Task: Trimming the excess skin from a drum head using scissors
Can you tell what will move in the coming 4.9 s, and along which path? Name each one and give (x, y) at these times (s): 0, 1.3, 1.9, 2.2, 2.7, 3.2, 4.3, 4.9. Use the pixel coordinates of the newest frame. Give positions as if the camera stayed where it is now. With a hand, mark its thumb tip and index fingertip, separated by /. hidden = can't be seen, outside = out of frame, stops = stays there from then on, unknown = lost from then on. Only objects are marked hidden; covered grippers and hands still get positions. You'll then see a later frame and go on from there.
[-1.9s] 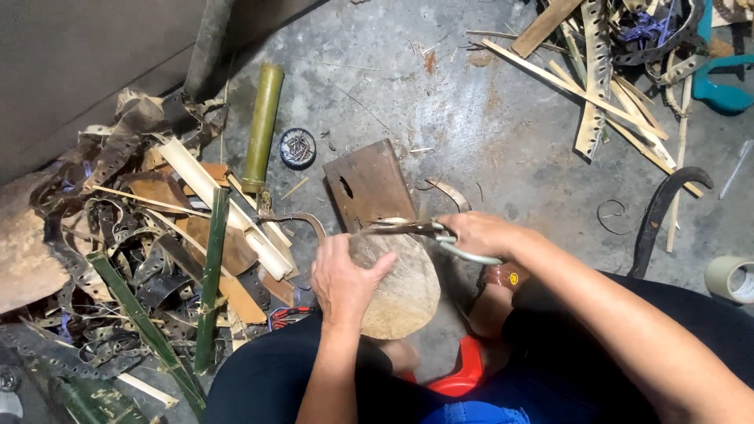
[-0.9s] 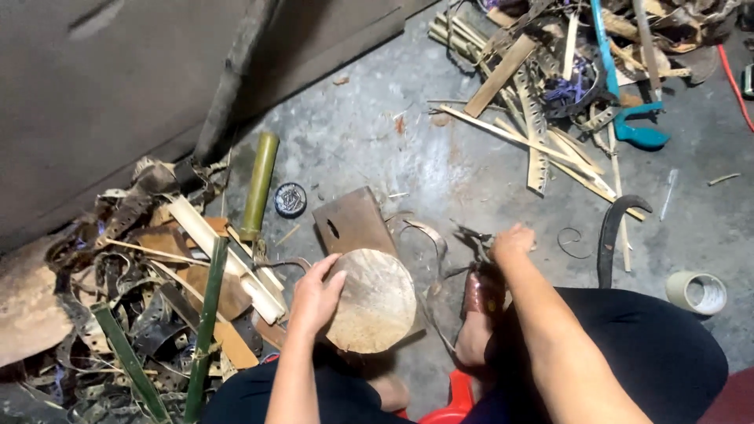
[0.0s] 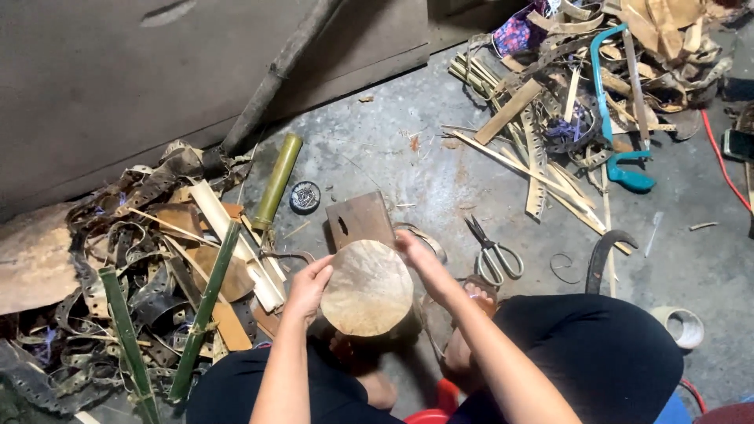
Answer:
large scissors with pale loop handles: (490, 247) (490, 247) (490, 247) (490, 247) (492, 248) (464, 251) (410, 330) (411, 320)
round tan drum skin: (366, 287) (358, 302) (361, 295) (360, 295) (356, 294) (369, 286) (367, 298) (367, 296)
small wooden drum body: (369, 294) (369, 294) (371, 293) (378, 289) (393, 283) (401, 273) (395, 281) (391, 277)
left hand: (329, 269)/(329, 255) (318, 307)/(309, 303) (401, 334)/(377, 281) (392, 341)/(371, 283) (357, 288)/(321, 256) (359, 274)/(361, 242) (367, 265)/(342, 254) (368, 262)/(342, 254)
right hand: (412, 250)/(400, 233) (395, 292)/(407, 300) (396, 293)/(403, 298) (442, 253)/(440, 253) (503, 270)/(509, 258) (454, 275)/(456, 260) (404, 348)/(415, 333) (402, 336)/(414, 333)

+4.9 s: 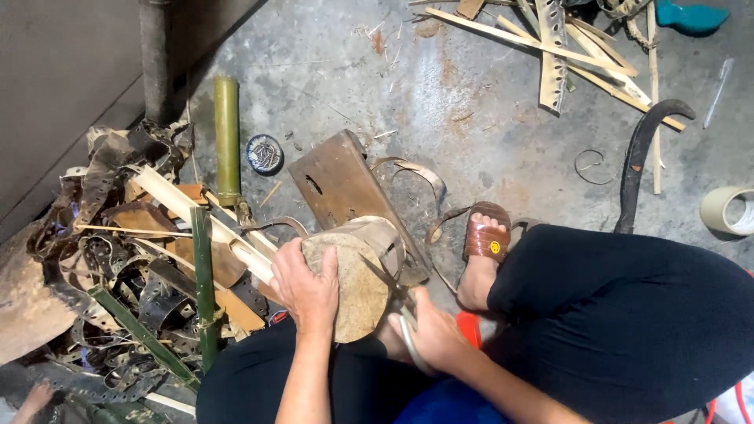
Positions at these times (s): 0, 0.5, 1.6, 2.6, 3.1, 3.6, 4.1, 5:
large scissors with pale loop handles: (401, 299) (403, 300) (402, 289) (400, 291) (404, 288) (405, 282) stops
right hand: (394, 318)/(410, 305) (404, 312)/(413, 313) (393, 312)/(411, 290) (396, 316)/(415, 292) (401, 310)/(413, 299) (406, 297)/(414, 288) (389, 294)/(409, 279) (411, 321)/(414, 276)

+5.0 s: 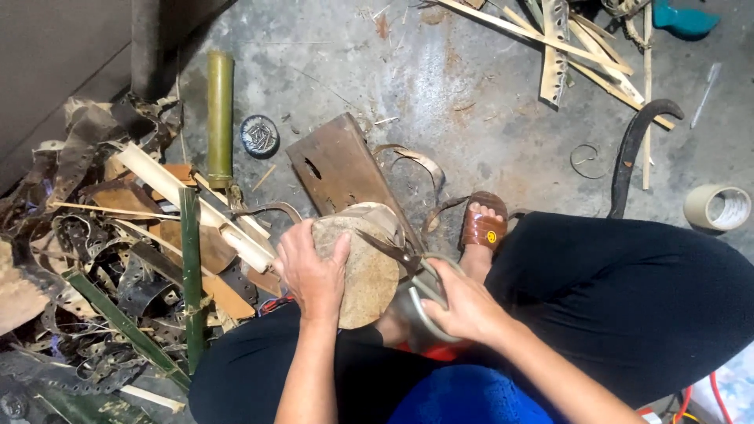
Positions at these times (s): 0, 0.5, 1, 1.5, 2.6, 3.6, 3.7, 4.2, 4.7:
right hand: (419, 305)/(421, 261) (404, 292)/(423, 266) (409, 280)/(420, 274) (406, 285)/(421, 274) (402, 272)/(414, 273) (414, 294)/(418, 249) (415, 288)/(417, 259) (415, 282)/(418, 271) (403, 281)/(419, 274)

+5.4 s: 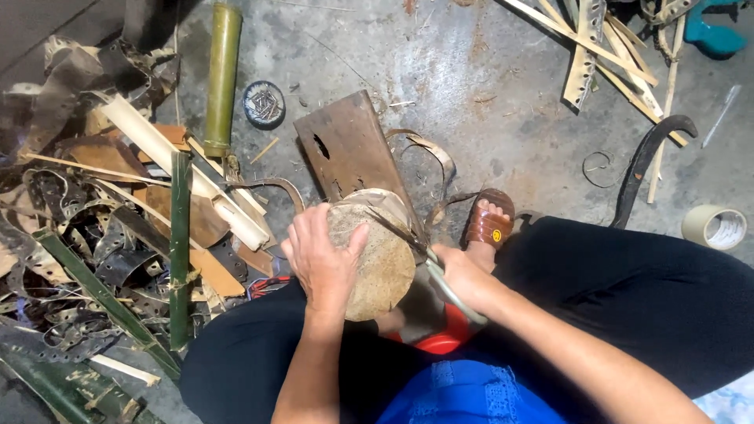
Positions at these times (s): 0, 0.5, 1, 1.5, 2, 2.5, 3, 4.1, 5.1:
large scissors with pale loop handles: (426, 256) (425, 242) (427, 249) (424, 243) (421, 237) (424, 246) (421, 239) (436, 273) (436, 273)
round tan drum skin: (366, 263) (366, 261) (367, 261) (366, 262) (364, 261) (367, 261) (366, 260) (358, 275) (361, 338)
small wooden drum body: (372, 240) (372, 239) (369, 238) (368, 240) (366, 240) (369, 238) (368, 238) (366, 262) (366, 262)
left hand: (370, 228)/(328, 207) (369, 227)/(327, 206) (373, 228)/(330, 206) (370, 227)/(328, 205) (367, 227)/(340, 202) (369, 227)/(342, 202) (369, 227)/(343, 203) (359, 245)/(315, 213) (285, 379)/(263, 288)
right hand: (426, 274)/(433, 271) (405, 269)/(426, 248) (429, 283)/(436, 263) (425, 273)/(432, 249) (427, 270)/(432, 242) (416, 273)/(429, 268) (414, 273)/(424, 258) (496, 276)/(502, 219) (512, 290)/(496, 258)

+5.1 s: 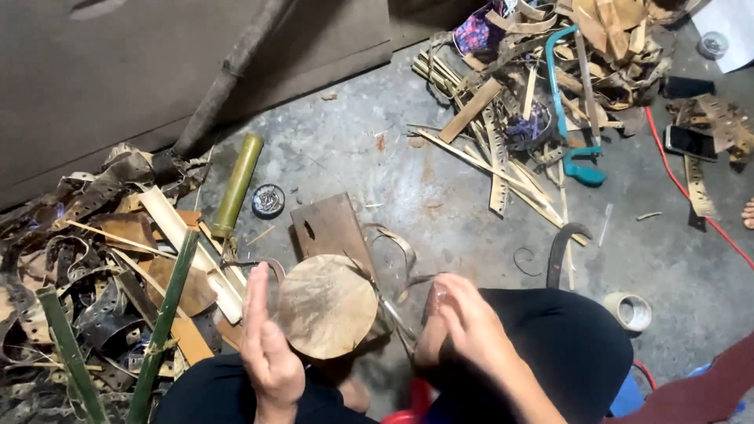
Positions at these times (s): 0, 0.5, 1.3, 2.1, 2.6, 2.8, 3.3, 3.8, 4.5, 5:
large scissors with pale loop handles: (386, 306) (381, 301) (384, 299) (386, 301) (389, 293) (389, 291) (389, 284) (384, 287) (386, 289) (384, 282)
round tan drum skin: (328, 306) (335, 307) (340, 304) stops
small wooden drum body: (333, 303) (346, 299) (346, 294) stops
left hand: (276, 321)/(270, 270) (334, 265)/(318, 246) (340, 263)/(327, 252) stops
right hand: (442, 317)/(430, 292) (384, 322)/(376, 296) (391, 324)/(391, 295) (385, 314)/(392, 316) (379, 315)/(393, 306) (379, 309)/(391, 309) (374, 306)/(395, 287) (369, 291)/(385, 298) (381, 311)/(388, 302) (375, 311)/(386, 292)

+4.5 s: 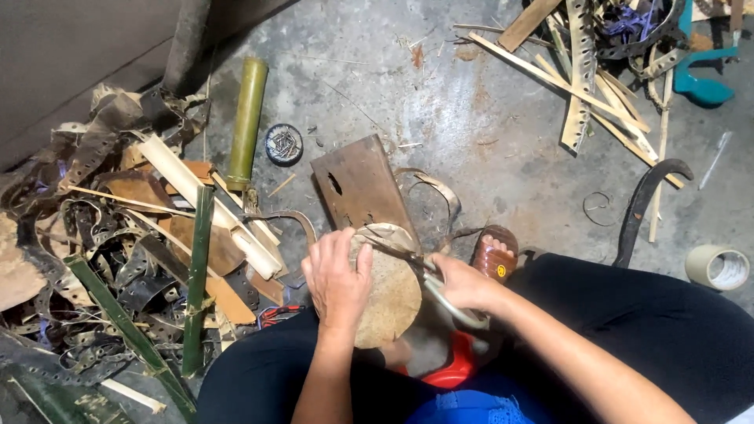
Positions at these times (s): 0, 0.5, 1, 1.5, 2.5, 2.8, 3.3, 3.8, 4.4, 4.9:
right hand: (419, 295)/(427, 277) (414, 307)/(426, 274) (406, 288)/(420, 274) (427, 302)/(430, 297) (415, 286)/(422, 275) (420, 288)/(426, 280) (414, 283)/(419, 269) (420, 285)/(426, 280) (418, 281)/(421, 275) (420, 281)/(422, 270)

